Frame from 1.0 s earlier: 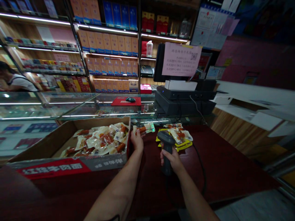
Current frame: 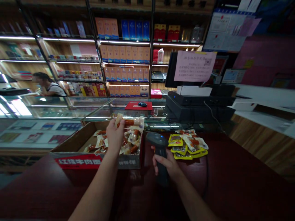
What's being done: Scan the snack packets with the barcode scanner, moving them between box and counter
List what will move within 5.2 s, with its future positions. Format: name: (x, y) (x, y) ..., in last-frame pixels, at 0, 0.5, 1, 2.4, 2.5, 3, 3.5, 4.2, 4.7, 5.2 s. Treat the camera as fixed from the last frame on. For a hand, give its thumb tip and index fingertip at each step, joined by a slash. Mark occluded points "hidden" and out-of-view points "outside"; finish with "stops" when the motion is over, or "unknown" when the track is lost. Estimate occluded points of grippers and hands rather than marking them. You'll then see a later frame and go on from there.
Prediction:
black handheld barcode scanner: (160, 153) (148, 155) (180, 152) (184, 152) (184, 152) (179, 155) (178, 156) (168, 154) (147, 157) (170, 153)
clear-wrapped drumstick snack packet: (130, 123) (133, 135) (133, 135) (133, 135) (133, 135) (133, 135) (133, 135) hidden hidden hidden
yellow snack packet: (176, 141) (176, 141) (176, 141) (157, 135) (158, 134) (156, 136) (155, 136) (144, 126) (122, 131) (122, 131)
left hand: (124, 120)/(122, 120) (120, 125)/(110, 115) (161, 132)/(161, 132) (153, 134)/(152, 133) (156, 135)/(153, 133) (150, 135)/(150, 134) (149, 135)/(149, 135) (138, 127)/(136, 123) (113, 129)/(104, 119) (151, 132)/(150, 125)
right hand: (155, 156)/(153, 149) (141, 161)/(142, 154) (174, 153)/(175, 150) (178, 153)/(178, 151) (178, 153)/(178, 150) (174, 157)/(174, 153) (173, 157)/(173, 154) (164, 157)/(164, 158) (140, 162)/(143, 158) (164, 153)/(165, 149)

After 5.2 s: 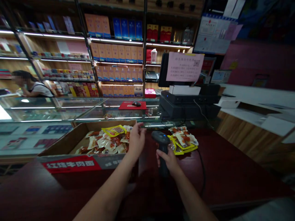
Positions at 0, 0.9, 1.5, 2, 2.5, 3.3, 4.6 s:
black handheld barcode scanner: (163, 149) (178, 147) (168, 153) (167, 154) (168, 153) (138, 154) (180, 146)
yellow snack packet: (171, 145) (163, 140) (150, 132) (151, 132) (157, 128) (113, 132) (113, 132)
yellow snack packet: (174, 147) (174, 147) (174, 147) (174, 147) (174, 147) (174, 147) (170, 141)
left hand: (144, 130)/(143, 124) (165, 142)/(160, 138) (150, 133)/(149, 132) (150, 133)/(149, 132) (155, 130)/(156, 129) (111, 123)/(107, 119) (172, 146)/(166, 142)
right hand: (157, 149)/(158, 145) (172, 147)/(173, 147) (162, 154)/(163, 151) (162, 154)/(162, 152) (164, 152)/(162, 149) (131, 158)/(134, 161) (175, 148)/(174, 150)

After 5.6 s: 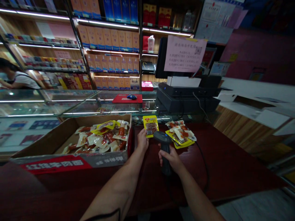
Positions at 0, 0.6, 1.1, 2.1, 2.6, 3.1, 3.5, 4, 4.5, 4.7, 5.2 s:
black handheld barcode scanner: (165, 148) (164, 149) (165, 150) (136, 147) (176, 142) (178, 142) (174, 142) (167, 146) (166, 147) (167, 147) (160, 146)
yellow snack packet: (151, 126) (150, 126) (154, 122) (104, 129) stops
clear-wrapped drumstick snack packet: hidden hidden hidden hidden hidden hidden (154, 129) (146, 128) (145, 128) (146, 128) (138, 118)
left hand: (148, 129)/(149, 127) (148, 129)/(148, 127) (149, 124)/(151, 123) (104, 119)/(100, 112) (166, 129)/(165, 134) (176, 129)/(176, 131) (146, 128)/(145, 127) (138, 129)/(138, 128) (138, 128)/(138, 128) (138, 129)/(138, 128) (127, 116)/(126, 118)
right hand: (160, 150)/(160, 146) (159, 151)/(159, 146) (160, 150)/(158, 144) (128, 153)/(132, 147) (170, 144)/(171, 141) (172, 145)/(172, 148) (168, 145)/(167, 142) (161, 147)/(162, 143) (161, 147)/(162, 144) (161, 147)/(162, 143) (155, 148)/(153, 142)

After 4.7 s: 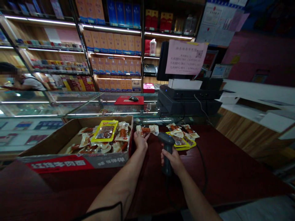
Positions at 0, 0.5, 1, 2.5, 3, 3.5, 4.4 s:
black handheld barcode scanner: (168, 149) (161, 148) (134, 151) (185, 143) (182, 144) (173, 146) (172, 147)
clear-wrapped drumstick snack packet: (147, 130) (139, 120) hidden hidden hidden hidden hidden
clear-wrapped drumstick snack packet: (173, 128) (173, 128) (173, 128) (172, 127) (161, 131) (149, 130) (148, 130)
left hand: (140, 130)/(140, 130) (129, 117)/(128, 119) unknown
right hand: (162, 149)/(163, 145) (156, 150)/(154, 143) (126, 158)/(131, 153) (179, 145)/(179, 148) (176, 145)/(176, 147) (168, 148)/(168, 143) (167, 149)/(167, 144)

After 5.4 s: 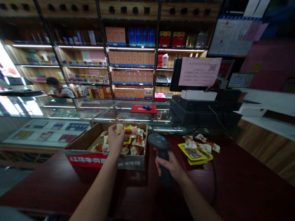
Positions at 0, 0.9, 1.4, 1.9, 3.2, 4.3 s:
black handheld barcode scanner: (162, 153) (195, 159) (218, 165) (219, 165) (193, 163) (179, 170)
clear-wrapped drumstick snack packet: (128, 131) (125, 138) stops
yellow snack packet: (192, 153) (192, 153) (192, 153) (194, 145) (165, 156) (160, 145)
yellow snack packet: (201, 160) hidden hidden (199, 160) (170, 160) (170, 160)
clear-wrapped drumstick snack packet: hidden hidden hidden (187, 139) (170, 140) (170, 140)
clear-wrapped drumstick snack packet: (210, 145) (210, 145) (215, 144) hidden (182, 153) (182, 153)
left hand: (124, 130)/(117, 125) (176, 141)/(175, 135) (219, 149)/(215, 136) (204, 152)/(205, 149) (164, 158)/(155, 145) (156, 142)/(158, 141)
right hand: (158, 159)/(156, 154) (189, 160)/(188, 160) (213, 165)/(211, 163) (213, 166)/(209, 167) (187, 163)/(188, 165) (175, 171)/(173, 170)

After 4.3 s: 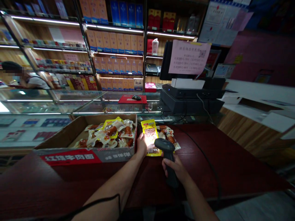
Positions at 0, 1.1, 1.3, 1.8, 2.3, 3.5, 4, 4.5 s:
black handheld barcode scanner: (168, 157) (141, 145) (140, 146) (174, 142) (175, 143) (169, 147) (169, 147) (163, 144)
yellow snack packet: (150, 135) (116, 122) (126, 129) stops
clear-wrapped drumstick snack packet: (163, 129) (163, 129) (163, 129) (163, 129) (160, 129) (147, 128) (147, 128) (135, 117)
left hand: (146, 132)/(148, 131) (109, 122)/(108, 116) (110, 122)/(105, 111) (155, 134)/(154, 133) (164, 134)/(162, 132) (149, 127)/(150, 129) (151, 128)/(151, 128) (139, 120)/(139, 120)
right hand: (164, 158)/(163, 156) (135, 149)/(135, 145) (134, 150)/(134, 145) (170, 143)/(168, 140) (171, 143)/(170, 140) (164, 147)/(164, 146) (165, 147)/(164, 144) (159, 146)/(158, 149)

